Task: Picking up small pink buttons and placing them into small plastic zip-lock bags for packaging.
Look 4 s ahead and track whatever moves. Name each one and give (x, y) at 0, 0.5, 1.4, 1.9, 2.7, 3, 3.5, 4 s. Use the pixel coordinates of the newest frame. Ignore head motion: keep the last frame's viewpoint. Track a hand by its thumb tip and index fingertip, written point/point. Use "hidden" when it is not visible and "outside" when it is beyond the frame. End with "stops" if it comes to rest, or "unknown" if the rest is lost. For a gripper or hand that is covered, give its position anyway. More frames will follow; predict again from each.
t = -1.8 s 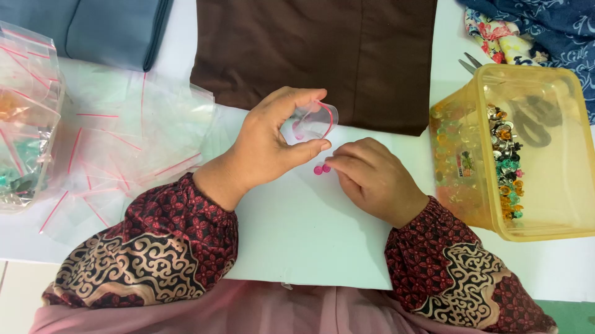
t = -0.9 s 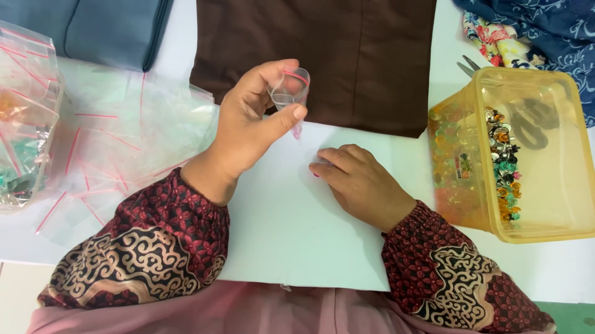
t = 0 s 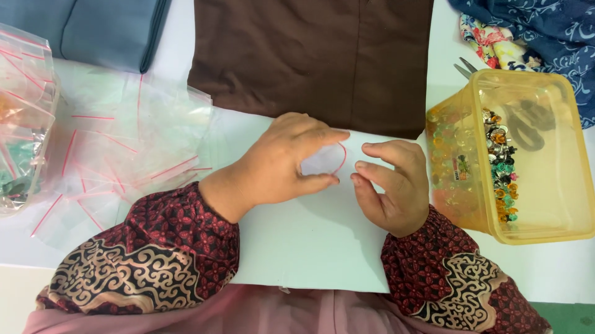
small clear zip-lock bag: (324, 160) (291, 100) (336, 175) (350, 140) (350, 143) (336, 157) (348, 155) (338, 151)
left hand: (336, 180)/(345, 138) (302, 112)/(295, 69) (343, 183)/(355, 148) (323, 163)/(332, 137) (331, 176)/(339, 149) (330, 146)/(332, 144) (325, 155)/(321, 163) (303, 186)/(309, 156)
right hand: (359, 174)/(362, 168) (325, 187)/(310, 189) (332, 177)/(339, 164) (378, 144)/(383, 145) (381, 135)/(395, 130) (356, 155)/(370, 146) (364, 157)/(376, 158) (314, 166)/(308, 160)

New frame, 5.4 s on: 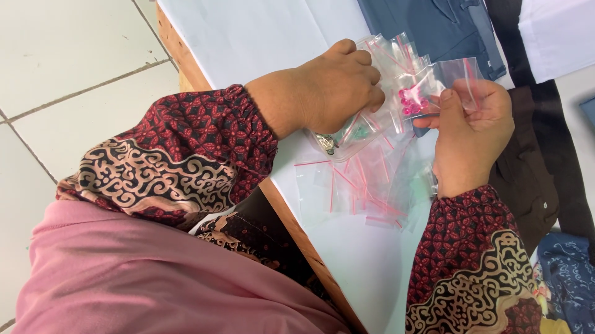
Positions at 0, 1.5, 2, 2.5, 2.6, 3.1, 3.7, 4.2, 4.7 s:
small clear zip-lock bag: (437, 89) (385, 86) (387, 104) (387, 104) (387, 104) (387, 104) hidden hidden hidden
left hand: (347, 107)/(367, 112) (370, 87)/(408, 46) outside/(484, 313) outside outside outside outside outside outside
right hand: (448, 93)/(459, 86) (429, 189)/(435, 182) (452, 330)/(452, 326) outside outside outside outside outside outside

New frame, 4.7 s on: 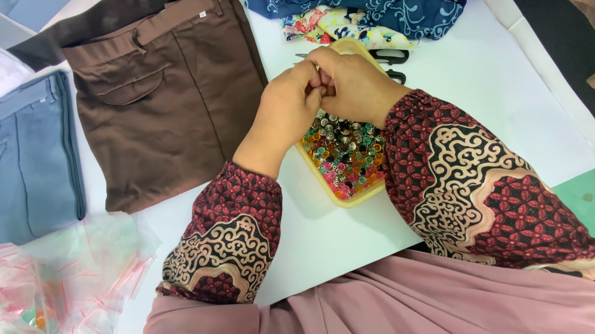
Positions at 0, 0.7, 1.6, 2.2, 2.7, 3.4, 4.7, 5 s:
round black-rimmed silver button: hidden hidden hidden hidden hidden hidden (298, 107) (207, 205)
left hand: (313, 92)/(313, 88) (256, 218)/(260, 221) (278, 137)/(286, 135) (317, 111)/(320, 108) (309, 100)/(320, 93) (317, 95)/(322, 86) (306, 104)/(312, 97) (216, 199)/(216, 199)
right hand: (322, 96)/(311, 75) (277, 232)/(277, 240) (335, 115)/(342, 119) (329, 122)/(345, 111) (322, 101)/(322, 95) (318, 93)/(322, 81) (324, 115)/(314, 106) (327, 99)/(332, 102)

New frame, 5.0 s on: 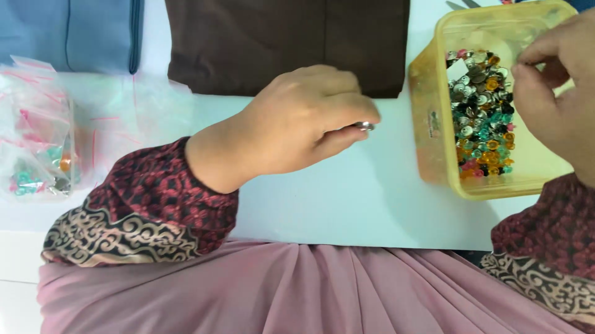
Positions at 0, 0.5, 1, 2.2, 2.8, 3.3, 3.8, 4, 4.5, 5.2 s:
round metal button: hidden (312, 152) (312, 152) (312, 152) (312, 152) (312, 152) (312, 152) (312, 152) (312, 152) (303, 142)
round black-rimmed silver button: hidden hidden (304, 131) hidden hidden hidden (304, 143) (304, 143) (304, 143) (296, 133)
round black-rimmed silver button: (365, 125) (301, 130) (301, 132) hidden hidden hidden (284, 136) stops
round dark metal button: hidden hidden hidden hidden hidden hidden (270, 115) (279, 133) hidden hidden
round dark metal button: hidden hidden hidden hidden hidden hidden (354, 167) (300, 131) hidden hidden
left hand: (367, 122)/(367, 122) (299, 133)/(296, 130) (293, 134)/(300, 129) (493, 43)/(503, 52) (511, 38)/(533, 7) (501, 13)/outside (276, 118)/(275, 115) (285, 132)/(283, 130) (287, 134)/(285, 131) (291, 149)/(289, 131)
right hand: (521, 61)/(524, 67) (311, 132)/(307, 130) (316, 130)/(307, 132) (468, 83)/(472, 86) (502, 46)/(498, 39) (524, 25)/(518, 2) (380, 174)/(368, 164) (310, 124)/(298, 125) (312, 122)/(305, 125) (311, 147)/(296, 124)

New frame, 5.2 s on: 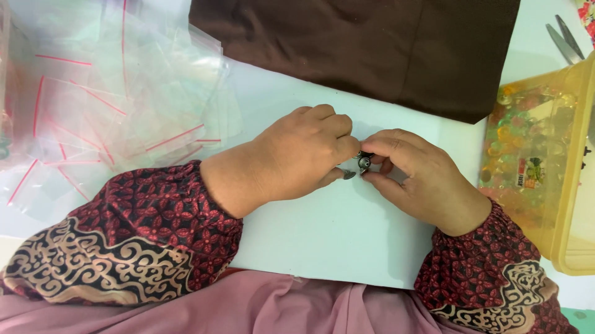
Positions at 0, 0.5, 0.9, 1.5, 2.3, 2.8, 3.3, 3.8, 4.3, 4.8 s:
small clear zip-lock bag: hidden hidden hidden (111, 172) (244, 179) (389, 77) (359, 109) (383, 101) (394, 103) (391, 105)
round black-rimmed silver button: (364, 162) hidden hidden hidden hidden (376, 184) stops
left hand: (338, 173)/(345, 152) (348, 165)/(350, 163) (226, 254)/(220, 242) (150, 211)/(121, 190) (173, 177)/(188, 188) (354, 104)/(357, 100) (385, 147)/(373, 151) (379, 168)/(374, 133) (374, 152)/(370, 144) (366, 146)/(364, 151)
right hand: (369, 178)/(360, 148) (376, 164)/(378, 149) (294, 218)/(290, 207) (122, 159)/(96, 146) (294, 165)/(288, 167) (417, 128)/(435, 113) (360, 153)/(373, 146) (391, 143)/(387, 144) (382, 143)/(381, 148) (377, 148)/(377, 156)

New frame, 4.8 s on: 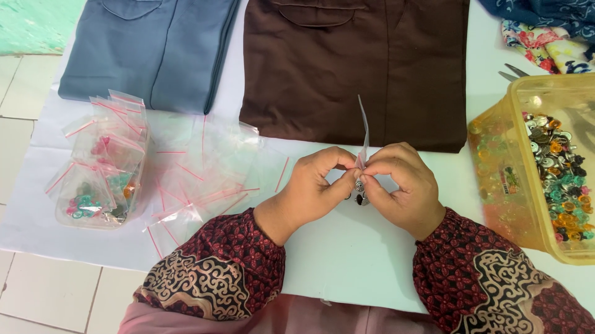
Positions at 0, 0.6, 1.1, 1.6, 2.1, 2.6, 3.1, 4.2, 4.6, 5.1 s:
small clear zip-lock bag: (364, 139) (359, 168) (351, 150) (366, 145) (368, 145) (369, 184) (355, 179) (293, 123) (306, 135) (356, 184)
round black-rimmed silver button: (360, 185) (360, 185) (360, 185) (360, 185) (360, 185) (360, 185) (360, 185) (360, 185) (360, 185) (384, 176)
left hand: (357, 170)/(354, 173) (356, 177)/(353, 177) (364, 181)/(364, 179) (333, 142)/(331, 142) (333, 139)/(325, 119) (374, 177)/(381, 159) (368, 182)/(366, 154) (292, 118)/(297, 91) (299, 131)/(316, 102) (366, 205)/(374, 167)
right hand: (365, 170)/(364, 174) (369, 165)/(365, 165) (377, 161)/(375, 162) (384, 155)/(383, 161) (381, 160)/(380, 168) (369, 177)/(374, 186) (371, 170)/(373, 171) (373, 182)/(359, 178) (375, 181)/(363, 179) (388, 178)/(389, 185)

